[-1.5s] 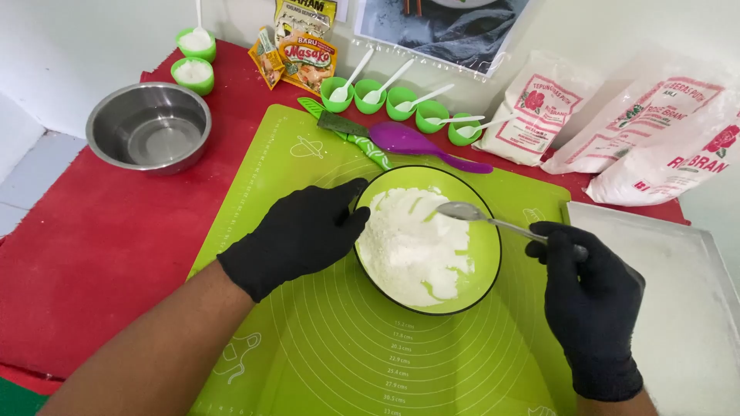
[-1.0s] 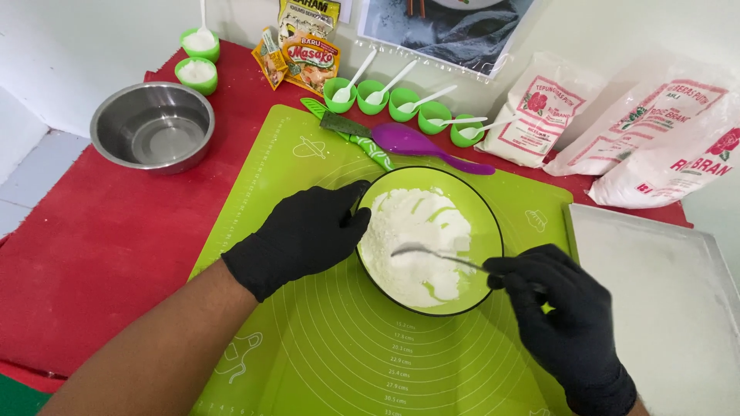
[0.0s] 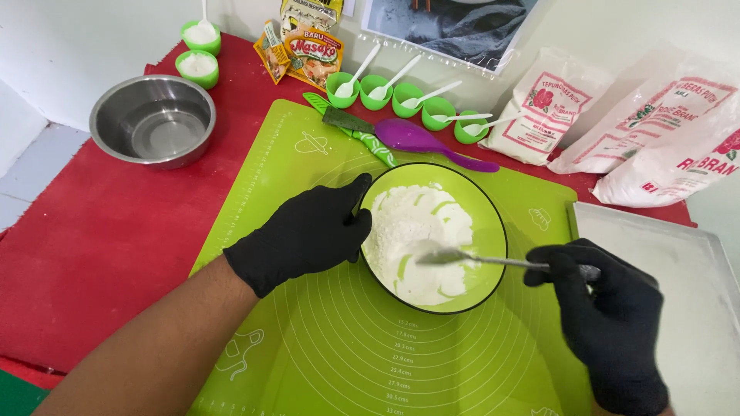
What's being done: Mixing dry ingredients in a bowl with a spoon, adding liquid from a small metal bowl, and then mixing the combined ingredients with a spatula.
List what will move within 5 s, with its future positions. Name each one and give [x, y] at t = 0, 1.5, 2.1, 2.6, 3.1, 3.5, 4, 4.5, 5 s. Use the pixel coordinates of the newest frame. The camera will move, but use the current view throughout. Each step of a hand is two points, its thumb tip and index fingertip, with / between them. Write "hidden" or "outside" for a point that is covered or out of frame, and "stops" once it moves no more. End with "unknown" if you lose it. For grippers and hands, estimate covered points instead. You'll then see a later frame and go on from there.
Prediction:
metal spoon: [505, 262] [510, 237] [482, 251] [509, 239] [522, 231] [506, 236] [491, 240] [488, 239] [484, 233]
left hand: [365, 215]/[369, 176] [371, 217]/[375, 181] [368, 216]/[378, 190] [363, 198]/[373, 163] [362, 218]/[374, 168] [376, 205]/[364, 157] [369, 194]/[363, 156] [364, 214]/[375, 167] [360, 220]/[373, 179]
right hand: [557, 250]/[533, 257] [563, 241]/[540, 239] [529, 255]/[509, 251] [562, 243]/[541, 242] [582, 234]/[558, 233] [557, 239]/[534, 237] [535, 247]/[514, 241] [527, 246]/[507, 238] [521, 242]/[502, 234]

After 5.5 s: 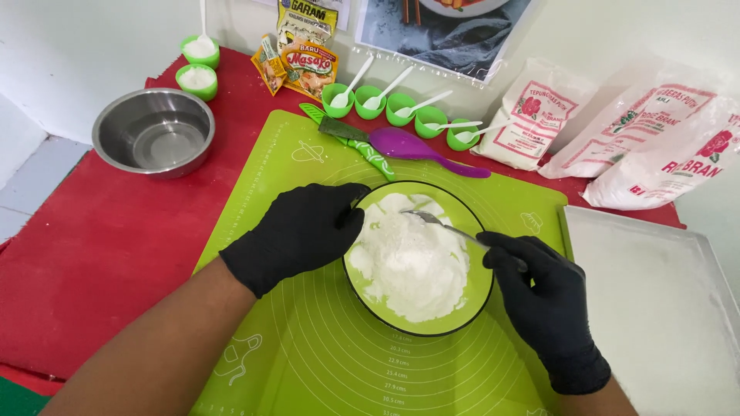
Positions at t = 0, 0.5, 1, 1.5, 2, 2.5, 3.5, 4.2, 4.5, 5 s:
metal spoon: [465, 235] [487, 224] [479, 226] [481, 226] [464, 246] [500, 244] [477, 245] [473, 276] [494, 254] [477, 270]
left hand: [358, 214]/[367, 200] [371, 213]/[375, 196] [368, 202]/[366, 176] [359, 214]/[373, 177] [366, 220]/[368, 184] [361, 217]/[369, 183] [359, 225]/[370, 178] [360, 215]/[369, 186] [375, 226]/[379, 189] [369, 214]/[374, 186]
right hand: [499, 254]/[483, 240] [523, 236]/[510, 224] [515, 246]/[501, 231] [516, 252]/[504, 232] [493, 268]/[479, 246] [533, 257]/[518, 245] [518, 253]/[498, 245] [517, 285]/[499, 292] [539, 262]/[521, 259] [510, 280]/[496, 285]

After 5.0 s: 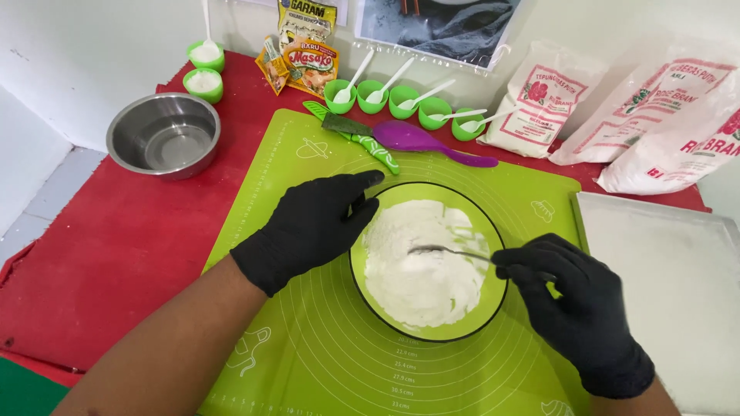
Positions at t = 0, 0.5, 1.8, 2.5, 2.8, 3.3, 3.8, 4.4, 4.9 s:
metal spoon: [481, 257] [483, 290] [478, 228] [490, 230] [484, 220] [478, 224] [485, 237] [493, 245] [484, 251]
green bowl with black rim: [428, 261] [425, 259] [421, 244] stops
left hand: [372, 205]/[377, 178] [361, 213]/[373, 176] [358, 208]/[365, 157] [353, 203]/[361, 157] [354, 225]/[363, 174] [363, 206]/[362, 166] [354, 208]/[363, 167] [356, 216]/[373, 179] [358, 217]/[372, 181]
right hand: [515, 265]/[501, 270] [517, 273]/[501, 286] [513, 244]/[494, 227] [534, 239]/[514, 229] [520, 238]/[502, 222] [516, 240]/[498, 227] [525, 241]/[506, 235] [534, 246]/[514, 241] [532, 235]/[506, 245]

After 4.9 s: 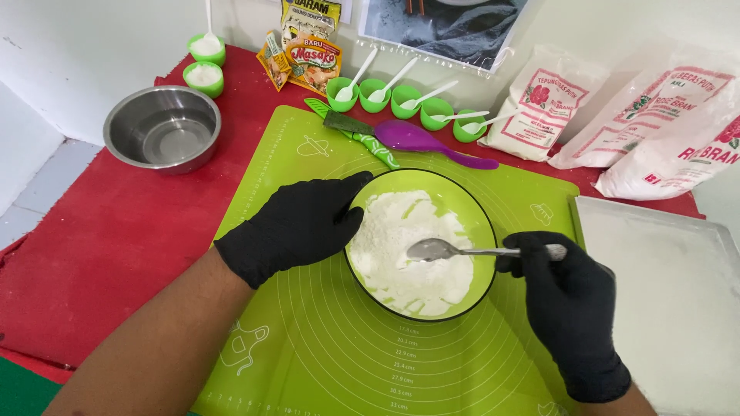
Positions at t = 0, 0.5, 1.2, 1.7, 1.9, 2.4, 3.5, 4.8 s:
metal spoon: [486, 252] [491, 240] [456, 271] [474, 267] [483, 256] [507, 233] [493, 240] [511, 257]
right hand: [534, 237]/[507, 246] [545, 238]/[521, 232] [491, 281]/[486, 290] [504, 278]/[498, 271] [518, 246]/[508, 252] [545, 235]/[537, 231] [541, 233]/[519, 236] [570, 239]/[537, 252]

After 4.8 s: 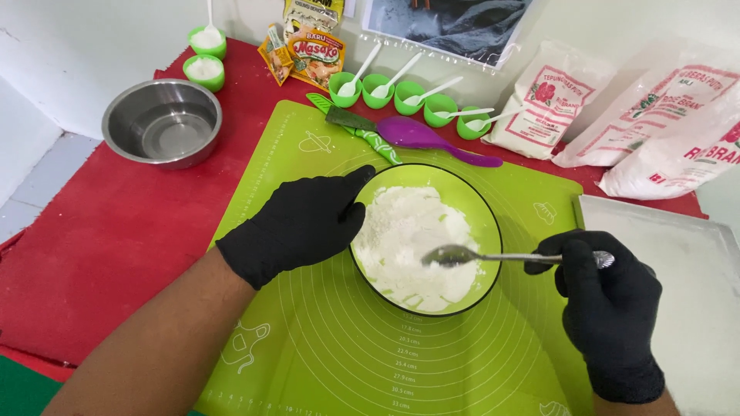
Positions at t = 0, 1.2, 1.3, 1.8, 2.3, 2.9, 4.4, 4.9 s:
metal spoon: [516, 257] [509, 237] [488, 229] [504, 259] [508, 233] [485, 226] [479, 230] [481, 231]
left hand: [361, 209]/[370, 171] [359, 210]/[372, 169] [361, 210]/[376, 169] [361, 198]/[373, 171] [366, 201]/[371, 172] [363, 176]/[361, 126] [111, 114]/[113, 147] [100, 105]/[101, 144]
right hand: [577, 239]/[543, 251] [564, 237]/[541, 237] [534, 247]/[511, 240] [553, 260]/[525, 268] [557, 243]/[538, 240] [518, 247]/[515, 229] [505, 248]/[503, 234] [505, 249]/[502, 237]

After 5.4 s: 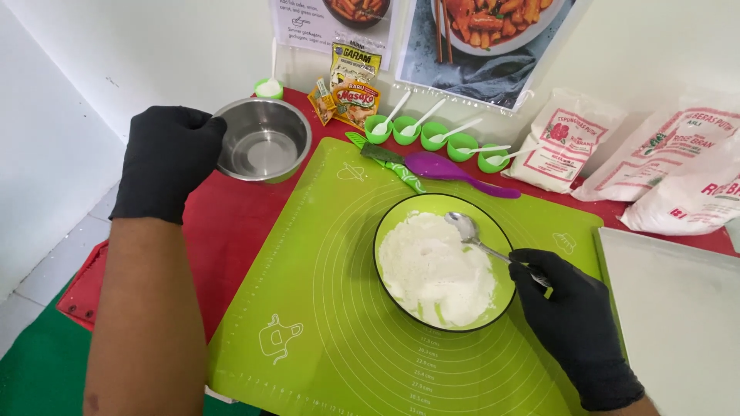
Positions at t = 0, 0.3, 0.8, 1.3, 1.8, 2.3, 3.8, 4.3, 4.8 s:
metal spoon: [495, 253] [496, 253] [507, 257] [510, 247] [500, 240] [508, 244] [588, 189] [523, 181] [509, 183]
small stainless steel bowl: [260, 140] [298, 141] [418, 189] [419, 190] [407, 193] [406, 194] [403, 198] stops
left hand: [214, 128]/[206, 159] [254, 117]/[255, 145] [385, 152]/[358, 176] [386, 157]/[356, 181] [375, 160]/[344, 187] [375, 160]/[344, 189] [374, 164]/[352, 188] [374, 167]/[359, 190] [372, 161]/[351, 187]
right hand: [519, 270]/[516, 258] [518, 269]/[515, 261] [527, 264]/[512, 252] [534, 267]/[523, 255] [528, 259]/[518, 245] [528, 275]/[516, 257] [630, 210]/[614, 190] [552, 192]/[542, 183] [538, 190]/[540, 186]

